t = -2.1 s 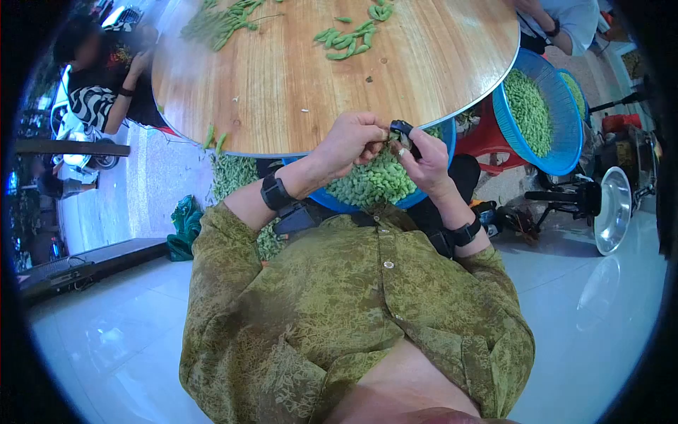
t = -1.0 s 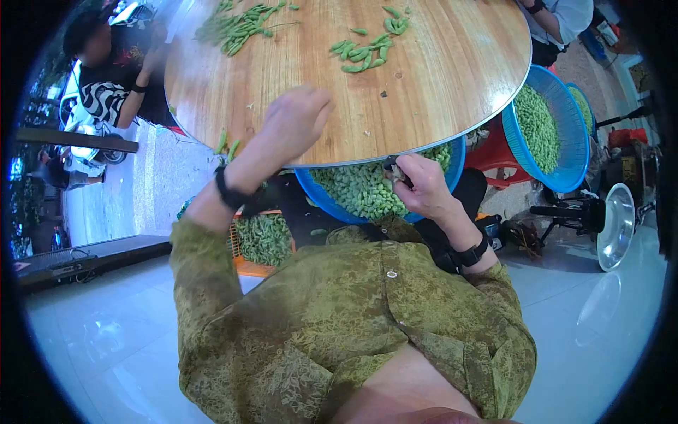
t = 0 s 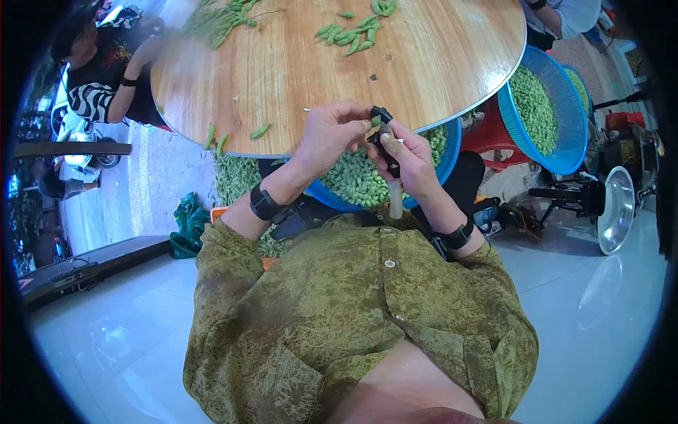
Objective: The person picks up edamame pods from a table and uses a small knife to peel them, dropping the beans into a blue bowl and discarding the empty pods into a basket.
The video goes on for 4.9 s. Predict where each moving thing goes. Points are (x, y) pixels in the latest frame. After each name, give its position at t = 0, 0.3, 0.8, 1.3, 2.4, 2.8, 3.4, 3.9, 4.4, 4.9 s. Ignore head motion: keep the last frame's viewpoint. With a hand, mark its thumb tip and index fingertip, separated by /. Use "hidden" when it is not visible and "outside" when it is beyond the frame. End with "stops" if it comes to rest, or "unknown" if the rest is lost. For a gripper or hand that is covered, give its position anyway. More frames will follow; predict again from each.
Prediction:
small knife with black-wrapped blade and white handle: (392, 165) (394, 167) (407, 150) (401, 146) (403, 158) (396, 157) (396, 162) (398, 164) (407, 162) (410, 149)
green edamame pod: (374, 122) (376, 123) (390, 134) (382, 142) hidden hidden hidden hidden hidden hidden
green edamame pod: hidden hidden hidden hidden (323, 36) (377, 105) (380, 118) (381, 124) (388, 132) (395, 128)
left hand: (368, 124)/(372, 118) (368, 127)/(373, 124) (380, 132)/(385, 132) (376, 144)/(380, 148) (317, 38)/(321, 33) (369, 109)/(372, 112) (374, 123)/(375, 122) (373, 127)/(372, 122) (376, 128)/(384, 128) (386, 129)/(389, 131)
right hand: (387, 134)/(370, 116) (387, 139)/(372, 121) (389, 148)/(387, 126) (389, 151)/(391, 138) (391, 163)/(393, 154) (387, 127)/(375, 106) (388, 132)/(376, 110) (386, 137)/(376, 114) (400, 144)/(385, 129) (391, 145)/(391, 121)

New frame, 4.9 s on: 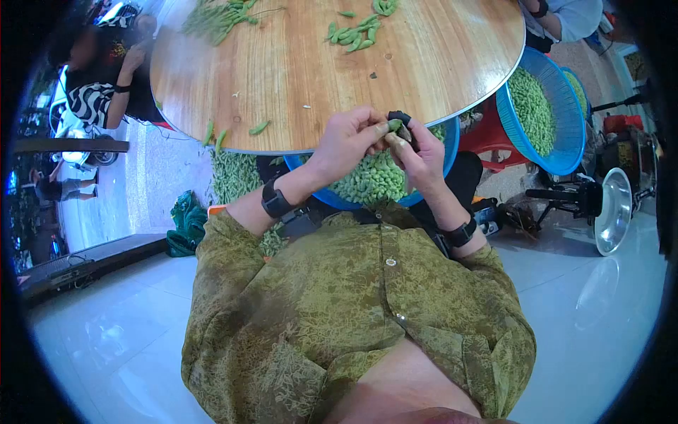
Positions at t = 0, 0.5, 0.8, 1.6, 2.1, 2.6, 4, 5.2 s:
small knife with black-wrapped blade and white handle: (409, 146) (391, 159) (405, 154) (402, 156) (401, 159) (402, 157) (405, 165) (396, 158)
green edamame pod: hidden hidden (335, 38) (389, 105) (386, 110) (386, 111) (390, 112) (281, 194)
left hand: (386, 126)/(388, 128) (301, 62)/(298, 58) (331, 30)/(321, 28) (380, 109)/(383, 106) (375, 114)/(379, 109) (378, 114)/(381, 110) (385, 125)/(381, 117) (294, 154)/(290, 150)
right hand: (390, 142)/(390, 119) (373, 163)/(392, 160) (390, 161)/(398, 157) (400, 119)/(382, 103) (396, 125)/(378, 108) (397, 125)/(379, 110) (404, 121)/(384, 107) (384, 163)/(389, 151)

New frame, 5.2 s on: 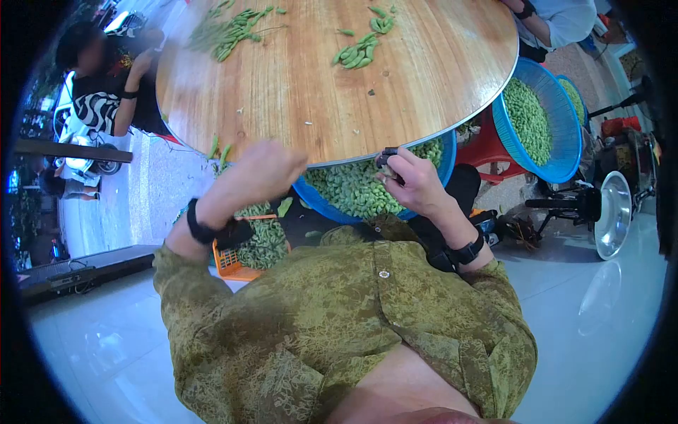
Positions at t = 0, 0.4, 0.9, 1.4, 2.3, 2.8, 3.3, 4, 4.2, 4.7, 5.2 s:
small knife with black-wrapped blade and white handle: (393, 172) (406, 170) (402, 175) (400, 176) (405, 186) (411, 157) (400, 157) (385, 178) (403, 169) (403, 170) (402, 175)
green edamame pod: hidden hidden (347, 62) (385, 126) (385, 138) (387, 140) (387, 149) hidden hidden hidden hidden
green edamame pod: hidden hidden hidden hidden hidden hidden hidden hidden (359, 61) (388, 120) (385, 130)
left hand: (296, 169)/(292, 165) (336, 51)/(345, 47) (337, 76)/(340, 70) (376, 135)/(377, 131) (379, 145)/(378, 135) (375, 149)/(378, 149) (376, 159)/(385, 147) (323, 91)/(331, 85) (346, 66)/(357, 59) (380, 125)/(383, 126) (376, 133)/(379, 130)
right hand: (382, 177)/(386, 165) (394, 173)/(398, 166) (391, 155)/(380, 146) (399, 136)/(383, 129) (400, 144)/(381, 134) (391, 150)/(390, 133) (385, 160)/(395, 143) (375, 181)/(389, 176) (390, 172)/(385, 152) (398, 137)/(383, 121) (394, 144)/(379, 125)

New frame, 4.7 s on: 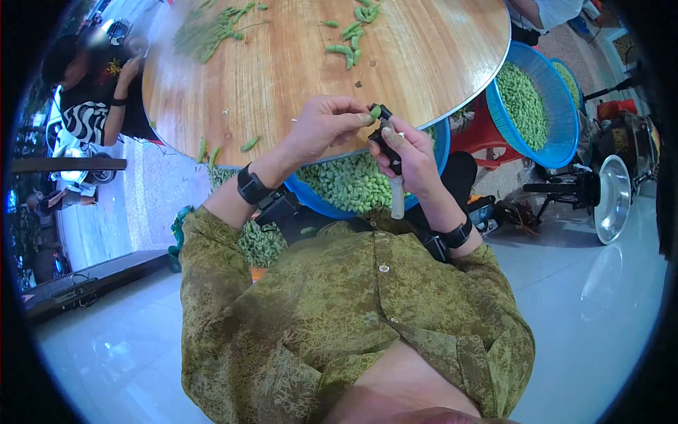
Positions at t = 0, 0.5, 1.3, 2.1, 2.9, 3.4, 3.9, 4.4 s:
small knife with black-wrapped blade and white handle: (394, 163) (393, 169) (394, 178) (388, 152) (378, 166) (390, 162) (423, 162) (412, 170)
green edamame pod: (375, 112) (373, 123) (370, 131) (374, 147) (319, 120) (256, 117) (209, 119) (209, 119)
small shelled green bean: hidden hidden hidden hidden hidden (301, 62) (372, 142) (370, 129)
left hand: (368, 117)/(371, 118) (364, 126)/(368, 123) (365, 140)/(364, 132) (359, 147)/(371, 138) (301, 126)/(316, 121) (286, 62)/(287, 54) (362, 147)/(369, 147) (349, 52)/(337, 50)
right hand: (387, 130)/(371, 113) (383, 137)/(367, 118) (386, 136)/(371, 131) (372, 156)/(382, 134) (373, 174)/(369, 163) (378, 158)/(378, 151) (410, 146)/(407, 140) (406, 145)/(394, 132)

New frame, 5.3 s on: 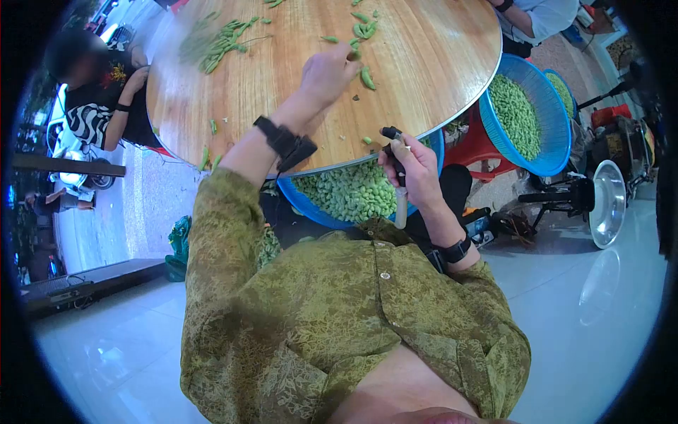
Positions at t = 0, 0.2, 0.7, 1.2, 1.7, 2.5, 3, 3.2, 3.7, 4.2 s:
small knife with black-wrapped blade and white handle: (400, 177) (400, 173) (388, 184) (393, 186) (392, 187) (394, 186) (392, 184) (402, 160) (392, 182) (373, 179)
green edamame pod: (354, 55) (380, 102) (373, 136) (377, 137) (376, 140) (379, 139) (377, 135) (378, 142) (370, 182) (286, 135)
left hand: (357, 66)/(349, 59) (375, 111)/(374, 109) (361, 144)/(365, 143) (363, 143)/(367, 145) (362, 148)/(365, 149) (366, 146)/(366, 147) (361, 146)/(361, 149) (367, 155)/(370, 143) (357, 189)/(367, 180) (274, 144)/(282, 129)
right hand: (394, 144)/(382, 135) (400, 134)/(385, 121) (385, 148)/(365, 135) (390, 147)/(371, 135) (387, 150)/(368, 138) (393, 142)/(372, 134) (386, 147)/(374, 142) (380, 152)/(386, 140) (381, 183)/(388, 176) (362, 183)/(366, 173)

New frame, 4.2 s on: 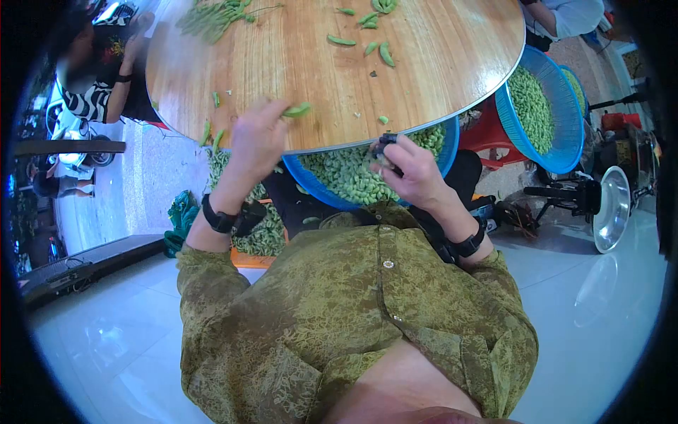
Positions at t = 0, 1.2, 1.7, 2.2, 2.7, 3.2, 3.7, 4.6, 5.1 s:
small knife with black-wrapped blade and white handle: (390, 162) (407, 157) (406, 160) (410, 166) (415, 168) (412, 146) (399, 169) (417, 154) (413, 163)
green edamame pod: (297, 110) (284, 97) stops
green edamame pod: (341, 40) (392, 104) (391, 109) (387, 113) (389, 123) (399, 138) (391, 165) (321, 121) (281, 99)
green edamame pod: (370, 48) (370, 48) (370, 48) (370, 48) (370, 48) (370, 48) (370, 48) (373, 47) (397, 114)
left hand: (283, 120)/(292, 103) (378, 112)/(383, 106) (379, 120)/(382, 114) (381, 119)/(379, 107) (378, 119)/(384, 132) (386, 145)/(386, 148) (382, 167)/(388, 166) (374, 51)/(370, 43) (390, 120)/(392, 119)
right hand: (378, 166)/(383, 156) (406, 115)/(387, 111) (402, 119)/(386, 108) (407, 119)/(388, 112) (406, 130)/(391, 127) (399, 143)/(406, 131) (399, 171)/(403, 164) (404, 156)/(416, 156) (407, 130)/(390, 111)

